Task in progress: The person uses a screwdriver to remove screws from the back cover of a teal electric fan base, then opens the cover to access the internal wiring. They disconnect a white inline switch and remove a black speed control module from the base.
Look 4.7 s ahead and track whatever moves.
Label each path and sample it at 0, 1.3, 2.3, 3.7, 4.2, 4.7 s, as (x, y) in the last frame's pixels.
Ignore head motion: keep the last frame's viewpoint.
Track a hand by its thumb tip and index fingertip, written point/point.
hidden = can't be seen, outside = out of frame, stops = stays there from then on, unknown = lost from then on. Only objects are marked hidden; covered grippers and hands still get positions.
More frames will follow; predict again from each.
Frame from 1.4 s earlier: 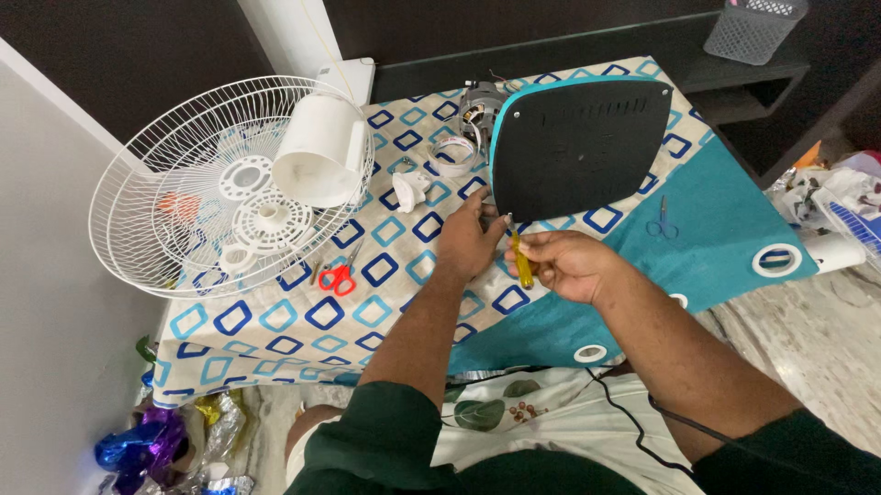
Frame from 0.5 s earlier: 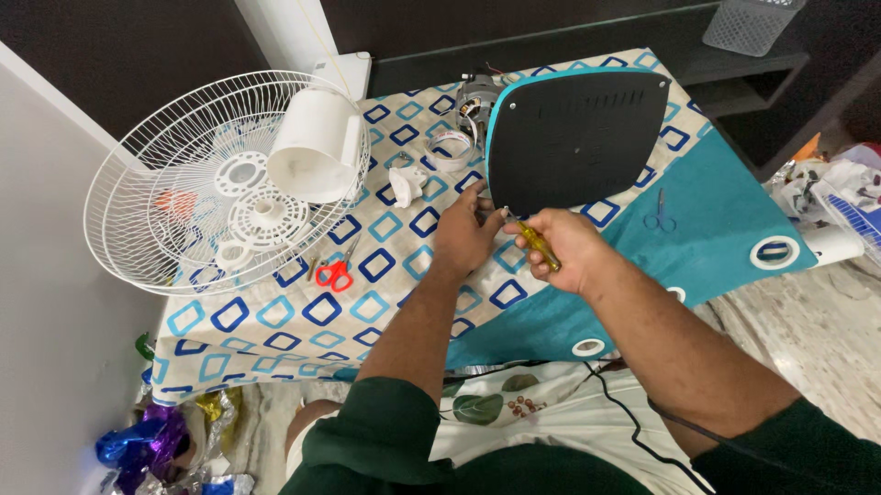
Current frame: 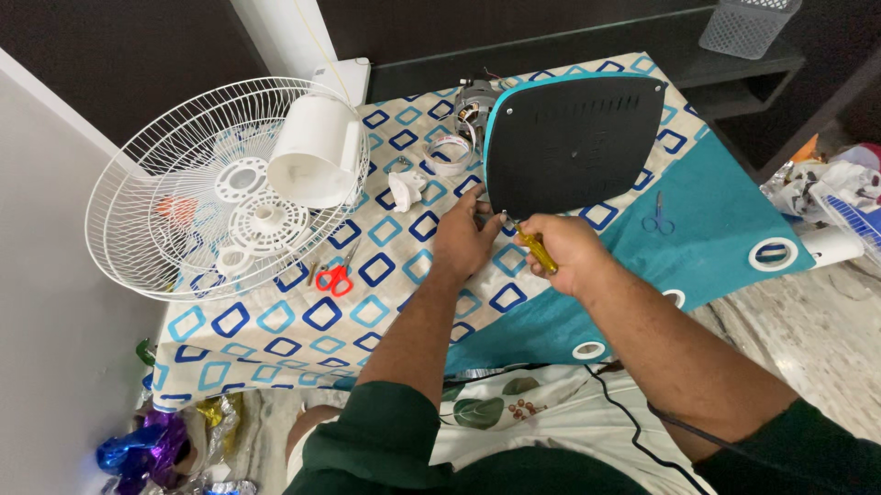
yellow-handled screwdriver: (533, 245) (542, 246) (630, 197) stops
left hand: (501, 222)/(482, 186) (502, 220)/(482, 183) (501, 214)/(495, 209) (505, 208)/(492, 221) (432, 215)/(427, 203) (415, 223)/(391, 193)
right hand: (524, 224)/(520, 230) (531, 251)/(524, 243) (595, 188)/(628, 168) (600, 191)/(630, 174) (597, 189)/(627, 175) (599, 192)/(636, 175)

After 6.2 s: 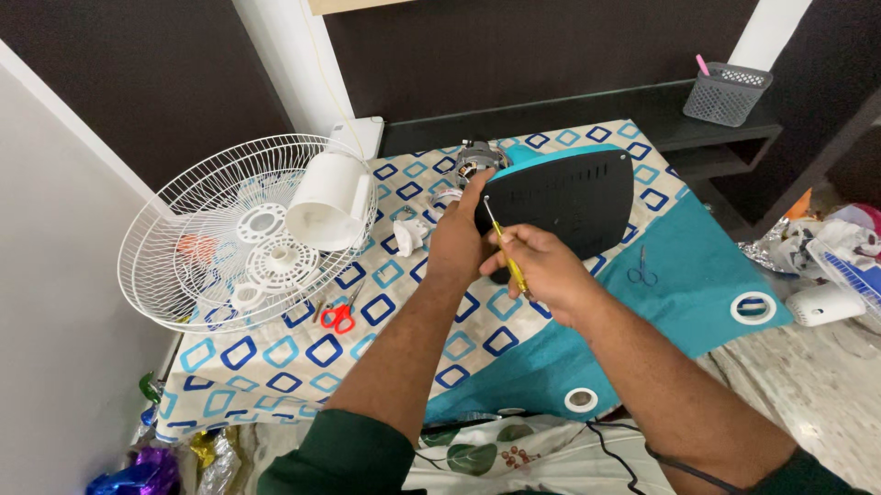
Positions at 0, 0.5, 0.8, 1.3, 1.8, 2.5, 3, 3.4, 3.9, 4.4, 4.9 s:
yellow-handled screwdriver: (507, 250) (493, 251) (493, 251) (488, 254) (493, 252) (511, 230) (515, 224) (521, 220) stops
left hand: (501, 235)/(488, 173) (489, 233)/(477, 175) (486, 235)/(474, 179) (483, 231)/(474, 178) (482, 236)/(476, 176) (499, 234)/(481, 172) (497, 237)/(481, 175) (501, 239)/(481, 173) (499, 224)/(483, 169) (492, 206)/(496, 190) (499, 198)/(486, 196)
right hand: (506, 236)/(490, 244) (498, 235)/(481, 246) (497, 235)/(480, 246) (493, 236)/(476, 246) (496, 233)/(481, 244) (497, 229)/(516, 226) (496, 228)/(517, 220) (518, 225)/(523, 214) (531, 216)/(526, 160) (531, 224)/(530, 159) (534, 229)/(528, 158)

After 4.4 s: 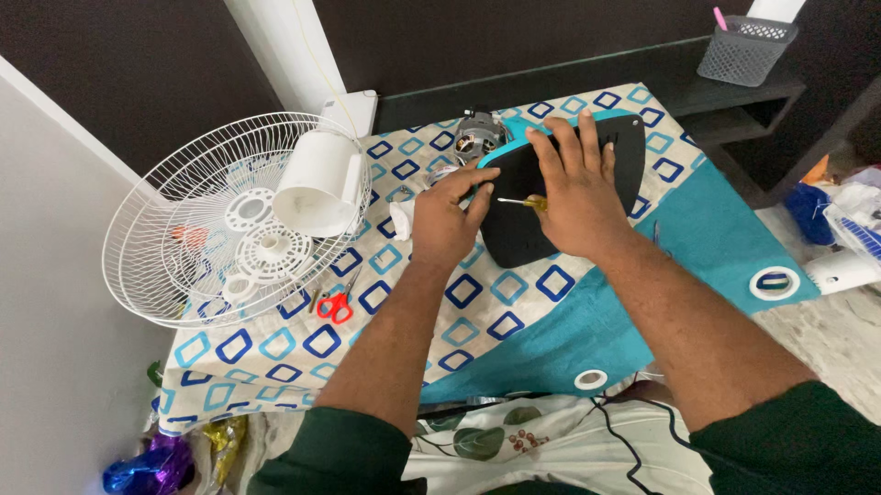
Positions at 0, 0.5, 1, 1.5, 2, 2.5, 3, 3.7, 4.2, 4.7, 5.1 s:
left hand: (492, 187)/(495, 170) (499, 178)/(484, 176) (493, 182)/(495, 171) (496, 180)/(492, 175) (500, 180)/(480, 182) (494, 188)/(497, 172) (497, 182)/(489, 177) (496, 183)/(499, 170) (508, 195)/(491, 157) (499, 184)/(493, 177) (504, 172)/(487, 171)

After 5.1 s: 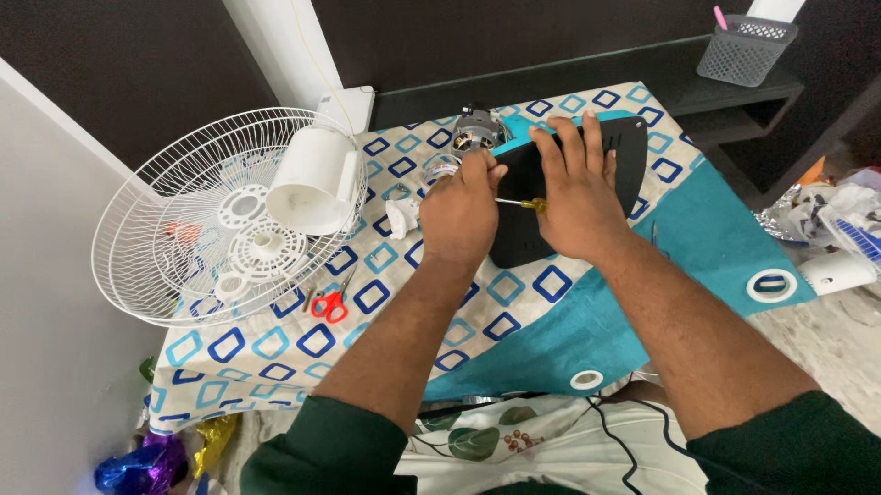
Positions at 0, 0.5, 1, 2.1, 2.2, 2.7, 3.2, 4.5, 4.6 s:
teal fan base with black cover: (563, 186) (554, 190) (559, 192) (567, 187) (570, 188) (560, 179) (569, 172) (609, 188) (607, 184)
yellow-handled screwdriver: (533, 203) (530, 203) (544, 213) (664, 223) (664, 219) (665, 206) (657, 221) hidden hidden
left hand: (502, 169)/(485, 167) (395, 265)/(389, 267) (359, 288)/(355, 280) (510, 249)/(462, 200) (509, 233)/(460, 179) (512, 248)/(477, 218) (488, 192)/(481, 177) (525, 197)/(503, 167) (535, 219)/(513, 192)
right hand: (544, 212)/(535, 132) (534, 213)/(530, 136) (539, 213)/(542, 137) (635, 225)/(633, 218) (632, 220)/(633, 217) (634, 212)/(637, 197) (629, 220)/(628, 220) (636, 223)/(645, 208) (637, 221)/(645, 210)

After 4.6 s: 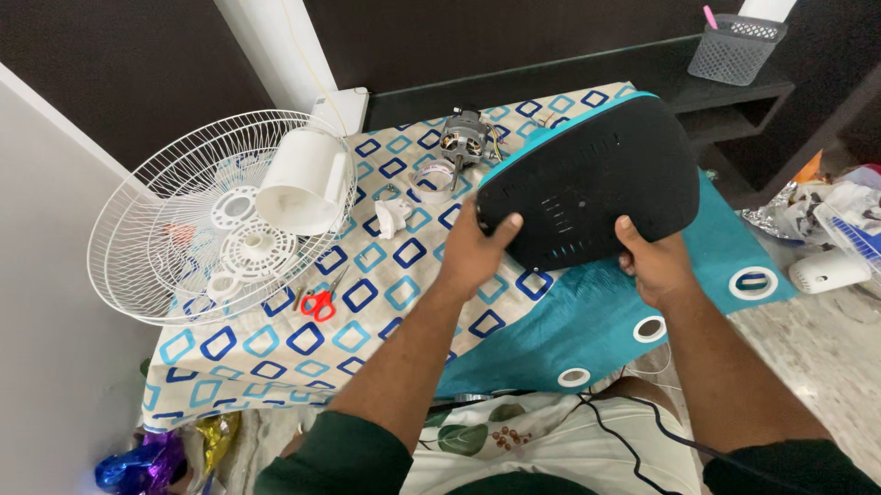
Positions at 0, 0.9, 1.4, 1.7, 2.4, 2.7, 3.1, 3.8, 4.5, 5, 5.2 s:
teal fan base with black cover: (589, 183) (551, 193) (541, 196) (528, 193) (536, 202) (536, 202) (526, 207) (513, 209) (531, 200) stops
yellow-handled screwdriver: hidden hidden (635, 231) (648, 236) (512, 203) (483, 202) (437, 190) (492, 275) (433, 271) (427, 266) (428, 264)
small silver screw: (621, 138) (621, 138) (621, 138) (621, 138) (621, 138) (621, 138) (621, 138) (621, 138) (621, 138) (435, 246) (434, 244)
left hand: (517, 218)/(496, 192) (486, 191)/(467, 174) (479, 215)/(458, 179) (474, 234)/(445, 199) (506, 224)/(502, 199) (485, 238)/(486, 222) (432, 206)/(433, 203) (493, 271)/(510, 280) (438, 280)/(425, 274) (430, 272)/(420, 271) (430, 272)/(421, 271)
right hand: (620, 219)/(629, 208) (631, 215)/(621, 224) (596, 257)/(605, 232) (652, 213)/(635, 222) (501, 212)/(493, 210) (479, 217)/(489, 193) (512, 244)/(499, 120) (514, 223)/(547, 134) (512, 238)/(521, 129) (522, 230)/(525, 131) (522, 228)/(523, 129)

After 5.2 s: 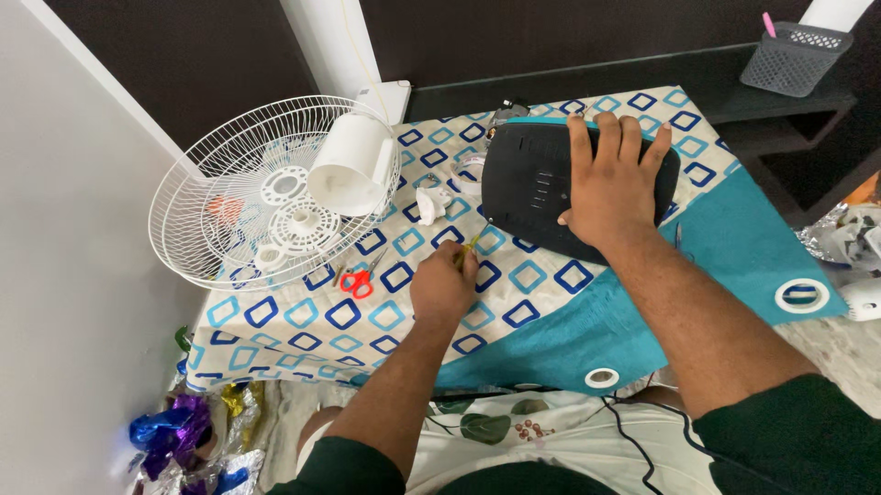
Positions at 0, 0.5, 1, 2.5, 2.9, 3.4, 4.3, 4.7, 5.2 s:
left hand: (472, 253)/(462, 252) (471, 247)/(463, 255) (469, 241)/(476, 264) (485, 242)/(489, 259) (491, 246)/(483, 255) (490, 250)/(479, 259) (481, 241)/(485, 255) (480, 241)/(485, 257) (487, 249)/(487, 251)
right hand: (566, 217)/(579, 119) (549, 199)/(584, 110) (542, 189)/(573, 117) stops

